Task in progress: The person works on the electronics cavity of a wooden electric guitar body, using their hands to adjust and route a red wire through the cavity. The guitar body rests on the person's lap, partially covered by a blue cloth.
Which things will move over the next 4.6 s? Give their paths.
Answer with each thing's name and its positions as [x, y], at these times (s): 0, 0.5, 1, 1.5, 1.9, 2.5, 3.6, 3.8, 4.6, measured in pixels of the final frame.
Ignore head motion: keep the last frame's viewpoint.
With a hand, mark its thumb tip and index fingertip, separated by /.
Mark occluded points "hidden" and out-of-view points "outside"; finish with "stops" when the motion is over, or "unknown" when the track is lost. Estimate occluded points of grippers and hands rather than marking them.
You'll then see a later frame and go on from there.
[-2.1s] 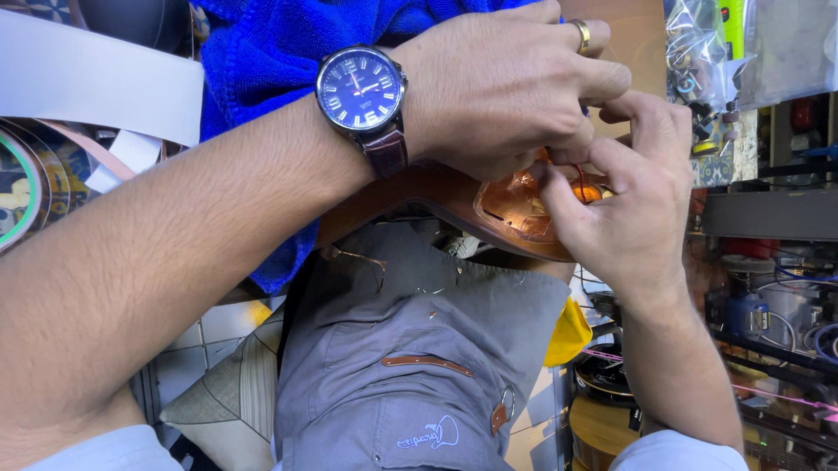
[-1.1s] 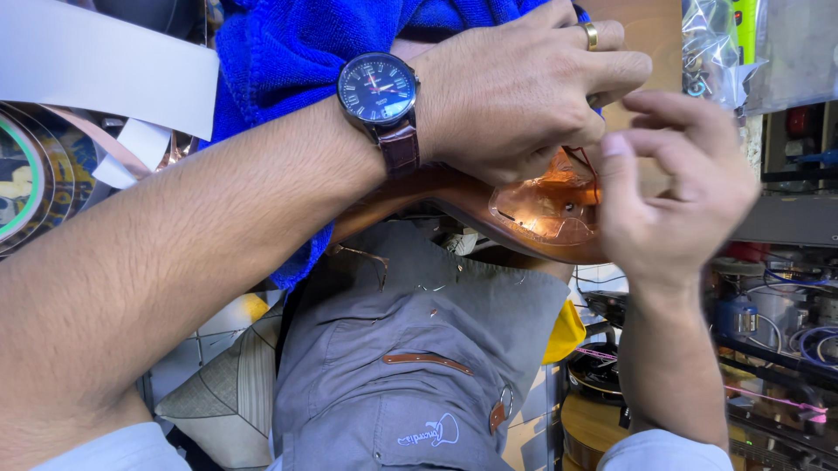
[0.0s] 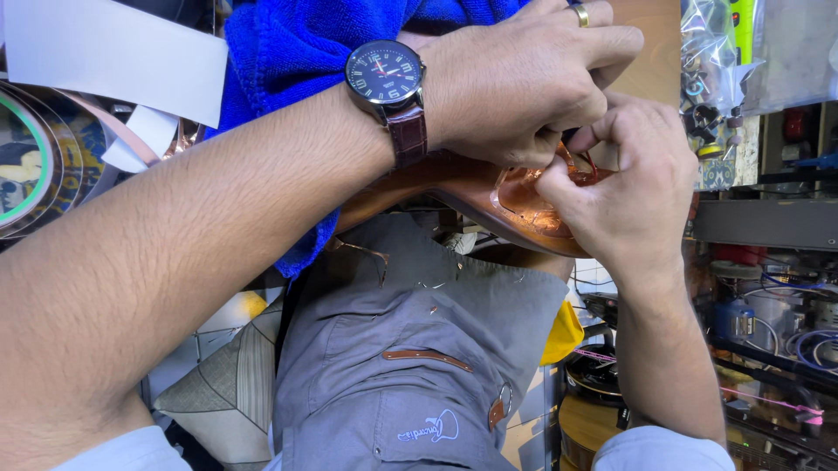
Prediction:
red wire: [585, 160] [582, 135] [601, 183] [600, 176] [600, 170] [599, 161] stops
left hand: [562, 139]/[555, 144] [557, 127]/[545, 127] [580, 158]/[591, 141] [603, 121]/[598, 113] [610, 131]/[600, 126] [607, 121]/[598, 114] [603, 130]/[611, 103] [598, 132]/[585, 121] [597, 119]/[598, 110]
right hand: [563, 160]/[588, 153] [590, 138]/[592, 140] [577, 168]/[586, 168] [580, 173]/[597, 166] [588, 167]/[599, 166] [548, 170]/[640, 108] [541, 190]/[632, 96] [537, 181]/[604, 112] [555, 184]/[610, 107]

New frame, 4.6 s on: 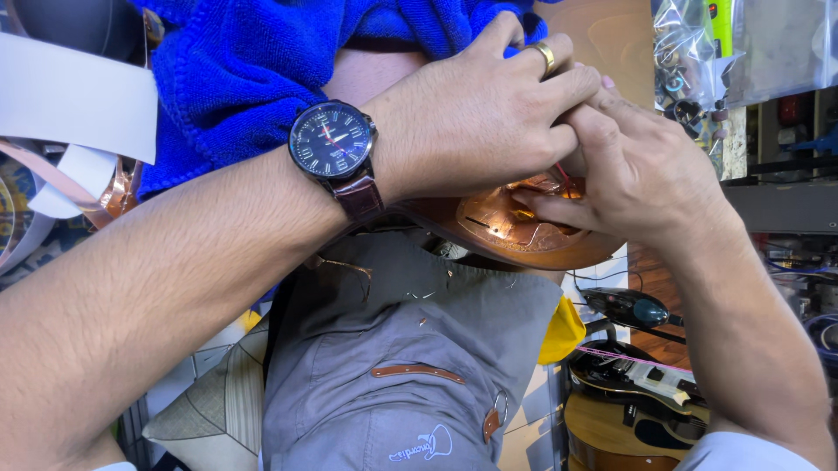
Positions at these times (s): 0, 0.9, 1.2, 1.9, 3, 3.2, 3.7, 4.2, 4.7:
left hand: [556, 130]/[557, 120] [574, 151]/[571, 148] [506, 212]/[498, 211] [504, 246]/[490, 202] [507, 245]/[488, 191] stops
right hand: [520, 197]/[570, 116] [630, 183]/[580, 97] [622, 173]/[593, 96] [516, 180]/[568, 53] [528, 162]/[553, 34] [504, 177]/[558, 29] [546, 169]/[558, 34] [554, 163]/[557, 51] [519, 181]/[569, 54]

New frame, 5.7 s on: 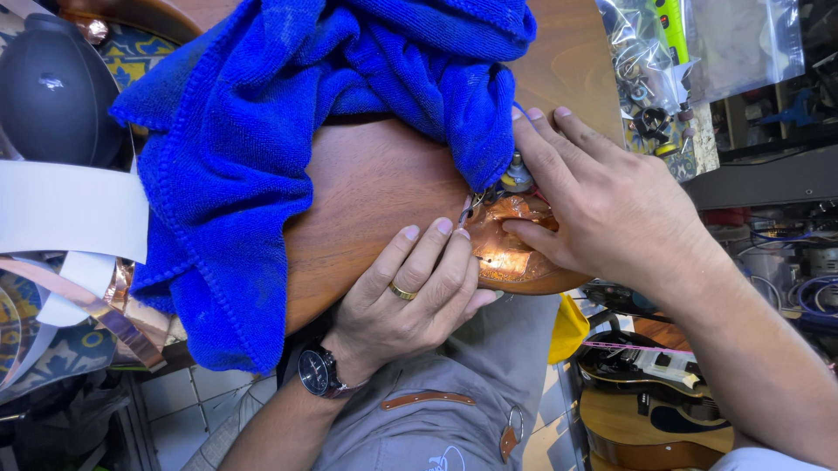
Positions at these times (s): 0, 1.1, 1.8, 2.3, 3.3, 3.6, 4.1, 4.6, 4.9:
left hand: [497, 300]/[475, 248] [526, 343]/[514, 239] [519, 311]/[508, 231] [509, 313]/[514, 233] [562, 308]/[558, 225] [557, 312]/[563, 232] [542, 331]/[564, 219] [546, 327]/[529, 239] [542, 326]/[508, 231]
right hand: [506, 223]/[515, 118] [647, 271]/[620, 164] [633, 262]/[612, 160] [634, 263]/[611, 160] [691, 266]/[619, 163] [693, 267]/[619, 165] [690, 265]/[617, 164] [684, 265]/[616, 164] [682, 263]/[612, 164]

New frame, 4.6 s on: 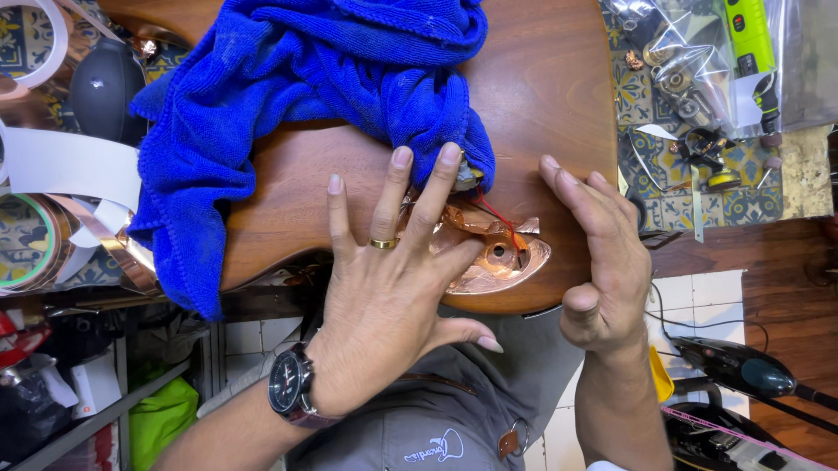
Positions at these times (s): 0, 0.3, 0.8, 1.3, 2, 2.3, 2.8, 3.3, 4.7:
strip of copper foil: [528, 226] [528, 226] [528, 226] [513, 223] [501, 223] hidden hidden hidden hidden
left hand: [490, 348]/[475, 251] [474, 344]/[445, 238] [461, 209]/[446, 211] [481, 215]/[505, 193] [452, 253]/[451, 245] [479, 225]/[473, 223] [453, 221]/[465, 226] [458, 217]/[438, 231] [457, 193]/[469, 190]
right hand: [584, 301]/[562, 181] [583, 299]/[560, 180] [533, 226]/[524, 209] [520, 229]/[518, 226] [529, 235]/[510, 230] [516, 218]/[494, 197] [495, 198]/[482, 197] [493, 183]/[480, 184] [473, 165]/[462, 148]

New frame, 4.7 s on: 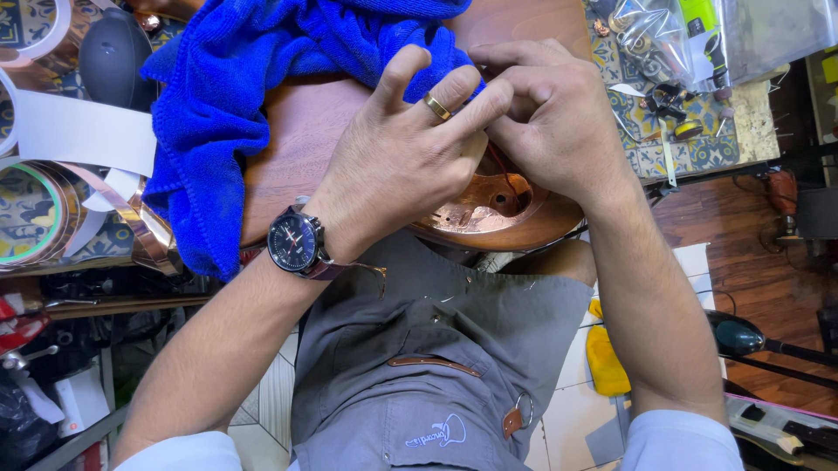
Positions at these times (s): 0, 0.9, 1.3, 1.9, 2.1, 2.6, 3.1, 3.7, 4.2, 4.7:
strip of copper foil: hidden [522, 106] [559, 251] [488, 315] [496, 327] [500, 306] [686, 228] [616, 82] stops
left hand: [470, 123]/[479, 125] [443, 123]/[451, 150] [487, 297]/[474, 255] [495, 331]/[486, 321] [504, 336]/[499, 329] [488, 339]/[509, 307] [461, 230]/[445, 186] [470, 219]/[460, 143] [450, 212]/[420, 161] [462, 208]/[459, 149]
right hand: [478, 106]/[468, 90] [572, 84]/[563, 81] [606, 220]/[597, 219] [523, 345]/[493, 324] [490, 347]/[509, 338] [502, 310]/[506, 295] [714, 220]/[668, 257] [636, 141]/[647, 131] [444, 241]/[441, 154] [526, 213]/[501, 156]

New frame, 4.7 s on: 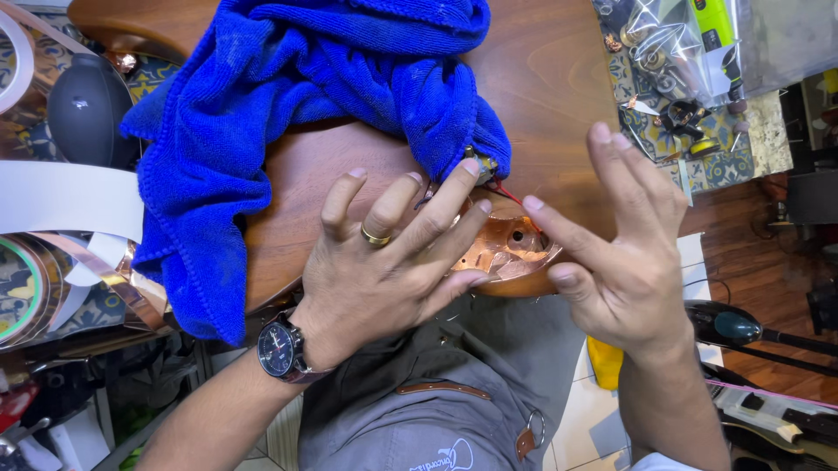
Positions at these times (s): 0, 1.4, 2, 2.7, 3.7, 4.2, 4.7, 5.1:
left hand: [484, 264]/[480, 201] [534, 297]/[527, 210] [530, 283]/[516, 204] [533, 269]/[527, 209] [457, 285]/[426, 249] [419, 273]/[401, 246] [415, 270]/[387, 247] [413, 272]/[385, 247]
right hand: [560, 280]/[524, 206] [583, 213]/[590, 153] [542, 214]/[546, 154] [561, 185]/[536, 161] [548, 210]/[544, 160] [471, 225]/[504, 96] [476, 216]/[499, 86] [487, 224]/[480, 90]

